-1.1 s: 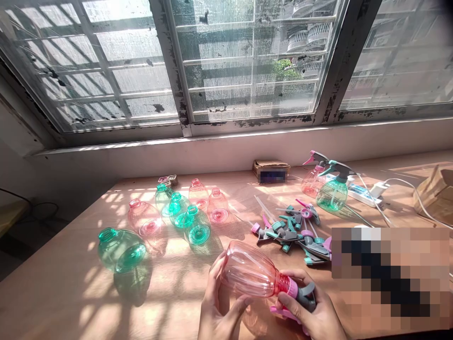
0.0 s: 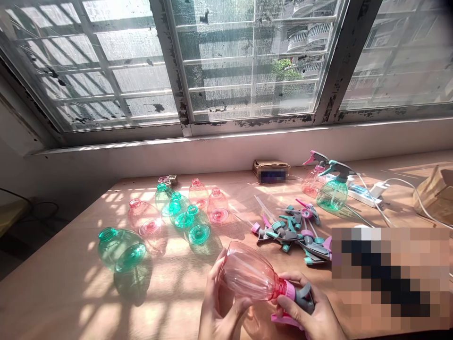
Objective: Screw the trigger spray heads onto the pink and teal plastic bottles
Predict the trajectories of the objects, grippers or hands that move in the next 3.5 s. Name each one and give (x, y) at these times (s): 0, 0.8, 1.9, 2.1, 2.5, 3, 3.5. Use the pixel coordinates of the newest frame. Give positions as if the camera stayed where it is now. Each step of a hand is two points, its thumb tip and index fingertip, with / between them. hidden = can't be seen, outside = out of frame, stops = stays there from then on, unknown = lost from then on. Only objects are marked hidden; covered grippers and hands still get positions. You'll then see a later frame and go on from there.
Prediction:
left hand: (242, 293)/(224, 260) (245, 296)/(226, 260) (243, 292)/(228, 259) (243, 302)/(225, 261) (242, 294)/(228, 258) (237, 290)/(223, 259) (240, 292)/(225, 259)
right hand: (279, 291)/(276, 284) (283, 291)/(280, 280) (283, 293)/(279, 289) (280, 300)/(278, 294) (283, 297)/(280, 292) (273, 303)/(273, 289) (277, 298)/(275, 285)

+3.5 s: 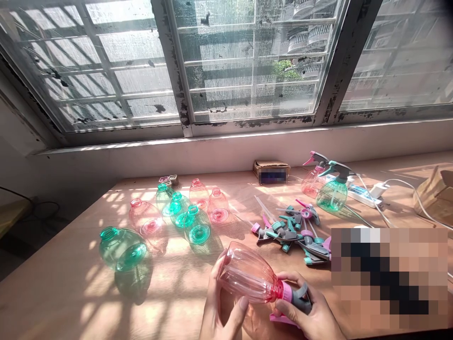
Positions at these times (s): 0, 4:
pink translucent plastic bottle: (249, 274) (294, 188)
pink and gray trigger spray head: (297, 299) (300, 169)
left hand: (240, 291)/(225, 259) (188, 189)/(188, 179)
right hand: (276, 297)/(274, 284) (285, 235)/(282, 222)

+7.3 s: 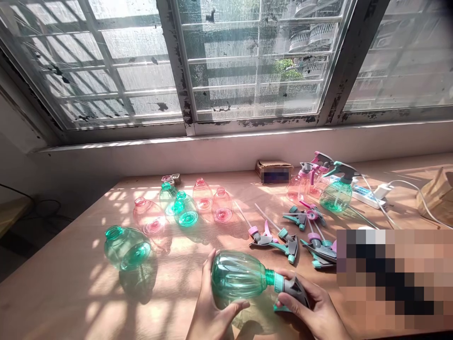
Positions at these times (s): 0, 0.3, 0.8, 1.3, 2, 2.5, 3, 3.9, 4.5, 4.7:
teal translucent plastic bottle: (241, 276) (243, 277) (248, 282) (247, 281) (250, 278) stops
teal and gray trigger spray head: (292, 290) (297, 293) (300, 295) (298, 300) (301, 296) stops
left hand: (242, 296)/(216, 251) (243, 296)/(221, 250) (245, 300)/(226, 256) (246, 304)/(226, 255) (245, 297)/(224, 252) (245, 299)/(225, 255) (246, 299)/(225, 254) (245, 303)/(230, 257) (248, 302)/(225, 253) (245, 299)/(226, 255)
right hand: (279, 292)/(274, 277) (285, 288)/(277, 281) stops

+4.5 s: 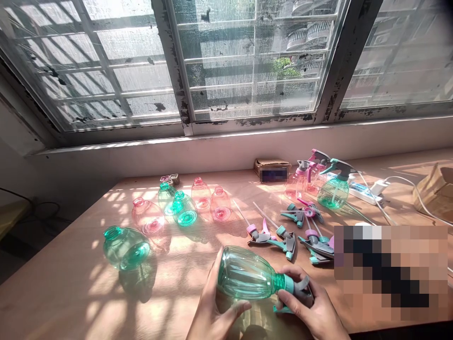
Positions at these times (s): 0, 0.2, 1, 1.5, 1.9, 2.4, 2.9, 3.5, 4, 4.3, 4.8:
left hand: (246, 298)/(223, 251) (243, 295)/(224, 253) (245, 297)/(224, 252) (243, 295)/(223, 253) (245, 293)/(229, 254) (246, 298)/(233, 259) (249, 303)/(235, 258) (248, 308)/(226, 252) (246, 296)/(231, 255) (245, 294)/(230, 254) (243, 291)/(231, 254)

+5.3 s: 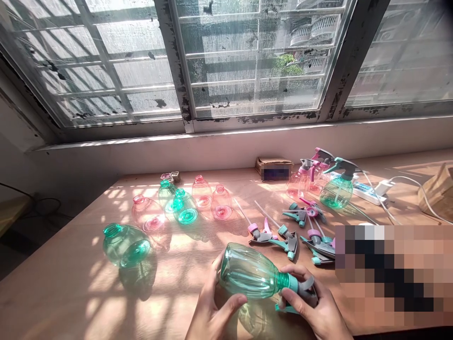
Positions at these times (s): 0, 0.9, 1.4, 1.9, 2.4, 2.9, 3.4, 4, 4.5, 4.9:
left hand: (240, 288)/(228, 252) (241, 289)/(227, 250) (245, 291)/(227, 249) (245, 291)/(230, 251) (246, 291)/(236, 259) (246, 294)/(236, 262) (247, 297)/(237, 260) (245, 304)/(234, 265) (247, 299)/(227, 249) (245, 300)/(224, 252)

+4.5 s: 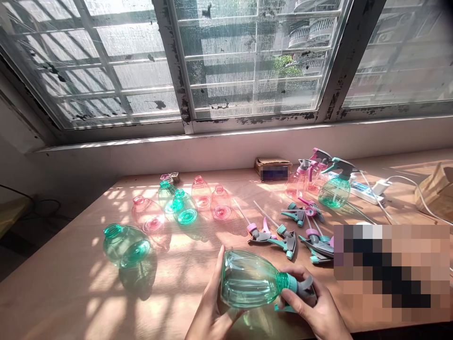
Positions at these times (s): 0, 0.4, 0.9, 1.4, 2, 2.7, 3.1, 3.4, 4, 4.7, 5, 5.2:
left hand: (246, 297)/(226, 248) (244, 298)/(224, 252) (244, 296)/(231, 263) (244, 299)/(232, 263) (245, 299)/(227, 253) (246, 293)/(228, 250) (245, 299)/(229, 255) (248, 302)/(230, 256) (246, 300)/(234, 261) (244, 298)/(232, 264) (246, 297)/(237, 262) (245, 303)/(235, 263)

